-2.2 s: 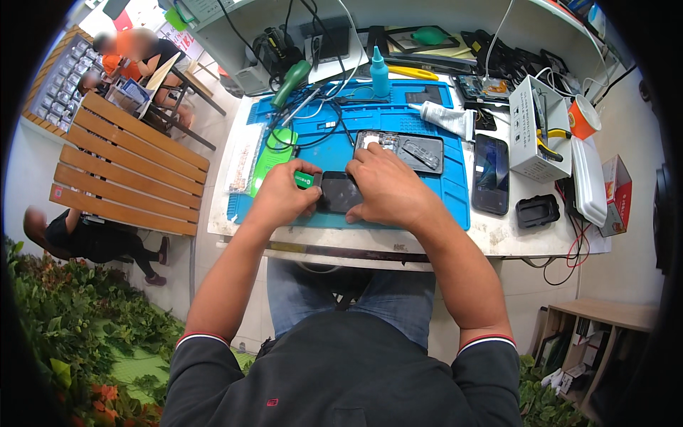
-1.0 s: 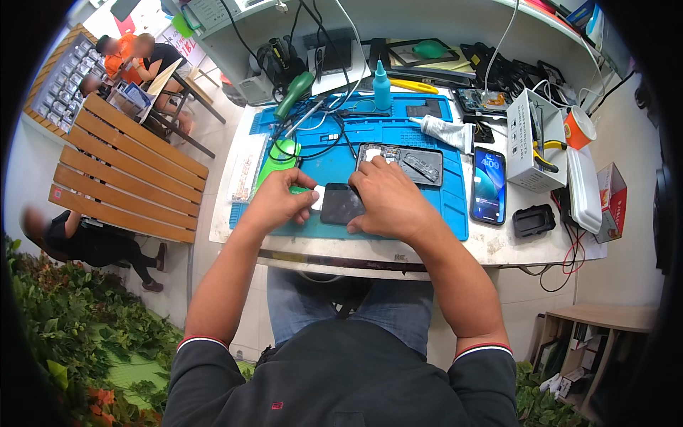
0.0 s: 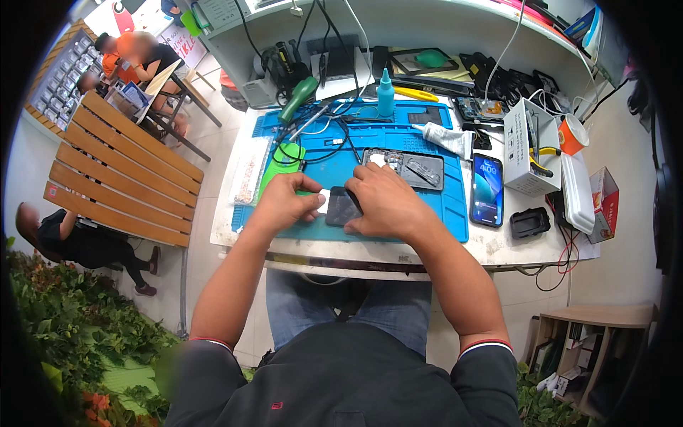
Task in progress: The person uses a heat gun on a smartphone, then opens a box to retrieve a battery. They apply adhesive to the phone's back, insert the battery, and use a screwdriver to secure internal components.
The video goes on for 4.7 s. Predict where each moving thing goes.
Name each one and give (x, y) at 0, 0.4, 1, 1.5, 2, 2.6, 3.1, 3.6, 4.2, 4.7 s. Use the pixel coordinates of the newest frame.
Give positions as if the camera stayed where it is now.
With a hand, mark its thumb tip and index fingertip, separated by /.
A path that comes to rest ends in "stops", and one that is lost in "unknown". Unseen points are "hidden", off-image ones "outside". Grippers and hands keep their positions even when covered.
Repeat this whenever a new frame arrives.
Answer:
black smartphone screen panel: (353, 208) (353, 208) (353, 210) (350, 203) (348, 200) (342, 193) (337, 196) (333, 198) (329, 194) (330, 183)
small green and silver pry card: (317, 199) (317, 197) (317, 198) (314, 196) (309, 193) (299, 176) (294, 172) (293, 172) (283, 169) (294, 158)
left hand: (323, 197)/(318, 193) (324, 197)/(318, 192) (326, 198)/(319, 192) (320, 188)/(316, 188) (318, 183)/(312, 181) (312, 174)/(305, 170) (311, 178)/(304, 174) (312, 176)/(304, 173) (302, 177)/(299, 171) (304, 166)/(302, 154)
right hand: (350, 230)/(356, 197) (349, 229)/(356, 199) (348, 228)/(356, 198) (345, 224)/(343, 182) (341, 223)/(339, 175) (330, 220)/(332, 167) (328, 217)/(331, 170) (325, 217)/(329, 173) (319, 213)/(324, 162) (313, 200)/(333, 149)

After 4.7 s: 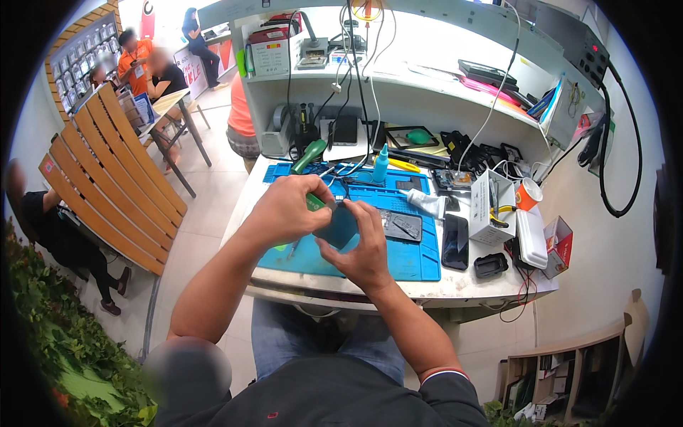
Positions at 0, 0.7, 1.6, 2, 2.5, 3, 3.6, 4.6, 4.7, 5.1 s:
black smartphone screen panel: (340, 227) (339, 241) (346, 258) (345, 259) (346, 261) (347, 258) (352, 255) (352, 258) (352, 255) (347, 260)
small green and silver pry card: (317, 203) (291, 211) (319, 227) (327, 230) (333, 229) hidden hidden hidden hidden hidden
left hand: (326, 210)/(323, 201) (307, 213)/(306, 211) (322, 241)/(325, 232) (321, 240)/(330, 236) (321, 240)/(332, 237) (325, 240)/(336, 238) (332, 238)/(343, 236) (334, 238)/(343, 238) (333, 238)/(342, 237) (329, 241)/(337, 239)
right hand: (323, 240)/(347, 201) (330, 261)/(334, 219) (360, 279)/(361, 244) (359, 280)/(360, 244) (358, 279)/(361, 245) (361, 280)/(362, 245) (365, 279)/(366, 246) (366, 278)/(368, 245) (366, 278)/(368, 245) (361, 281)/(363, 246)

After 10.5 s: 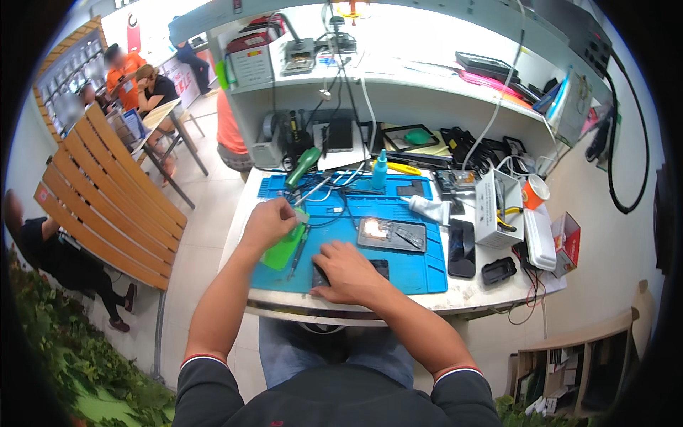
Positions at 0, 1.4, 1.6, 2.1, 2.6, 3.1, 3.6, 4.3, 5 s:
black smartphone screen panel: (349, 273) (345, 269) (340, 270) (340, 268) (342, 268) (344, 267) (337, 264) stops
black and silver metal pry blade: hidden (308, 170) (285, 203) (307, 225) (307, 225) (311, 224) (315, 222) (318, 229) (310, 221)
left hand: (296, 221)/(289, 217) (295, 179)/(298, 170) (283, 233)/(291, 224) (316, 247)/(309, 254) (315, 251)/(308, 258) (315, 250)/(307, 256) (315, 251)/(304, 249) (313, 251)/(302, 247) (318, 247)/(307, 254)
right hand: (314, 293)/(320, 265) (324, 285)/(334, 250) (328, 290)/(332, 256) (327, 281)/(335, 252) (324, 281)/(332, 251) (326, 280)/(334, 251) (319, 279)/(331, 259) (318, 279)/(329, 258) (322, 280)/(331, 252)

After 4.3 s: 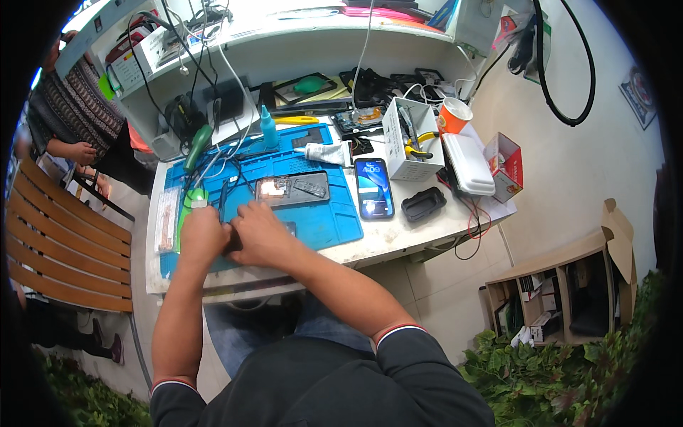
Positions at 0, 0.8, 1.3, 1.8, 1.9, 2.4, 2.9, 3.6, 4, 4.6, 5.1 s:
black smartphone screen panel: (245, 238) (249, 238) (233, 231) (224, 226) (225, 228) (234, 225) (237, 226) (240, 232) stops
black and silver metal pry blade: (223, 203) (211, 198) (186, 188) (192, 170) (194, 171) (212, 167) (221, 167) (225, 223) (182, 241) stops
left hand: (224, 226)/(214, 226) (229, 222)/(220, 232) (213, 212)/(200, 227) (209, 208)/(199, 205) (210, 209)/(203, 203) (222, 202)/(209, 198) (229, 207)/(214, 200) (215, 244)/(205, 236) (223, 214)/(230, 207) (227, 214)/(229, 209) (229, 214)/(232, 202)
right hand: (234, 254)/(240, 230) (238, 254)/(241, 223) (227, 250)/(222, 208) (214, 243)/(220, 199) (215, 244)/(221, 202) (220, 240)/(234, 201) (221, 238)/(242, 197) (223, 247)/(247, 209) (219, 249)/(242, 207) (217, 249)/(240, 204) (213, 247)/(246, 202)

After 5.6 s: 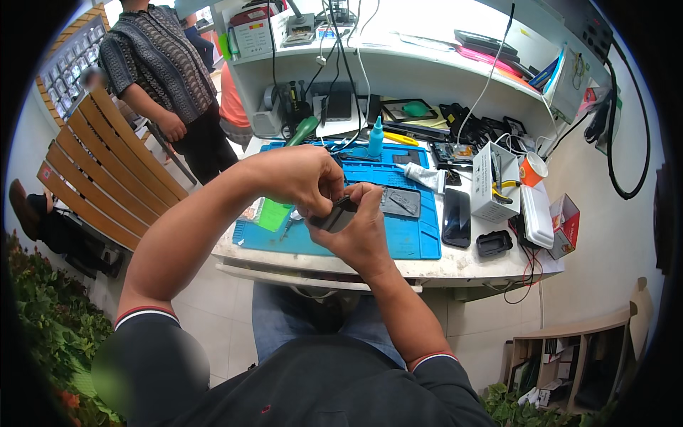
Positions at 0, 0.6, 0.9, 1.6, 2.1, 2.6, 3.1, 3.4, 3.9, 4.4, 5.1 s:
black smartphone screen panel: (336, 218) (338, 211) (339, 206) (345, 203) (352, 217) (355, 217) (356, 218) (356, 218) (361, 220) (356, 221) (354, 226)
left hand: (328, 216)/(328, 205) (320, 208)/(327, 198) (319, 206)/(325, 200) (323, 204)/(331, 192) (336, 198)/(338, 195) (334, 205)/(337, 199) (339, 205)/(343, 193) (341, 210)/(346, 191) (341, 210)/(349, 198) (339, 214)/(346, 203) (348, 214)/(350, 201)
right hand: (307, 222)/(352, 194) (311, 219)/(356, 189) (312, 218)/(357, 185) (316, 212)/(362, 181) (369, 179)/(376, 187) (375, 179)/(379, 187) (370, 181)/(384, 186) (361, 187)/(386, 189) (379, 181)/(386, 187) (369, 206)/(379, 195) (370, 222)/(358, 202)

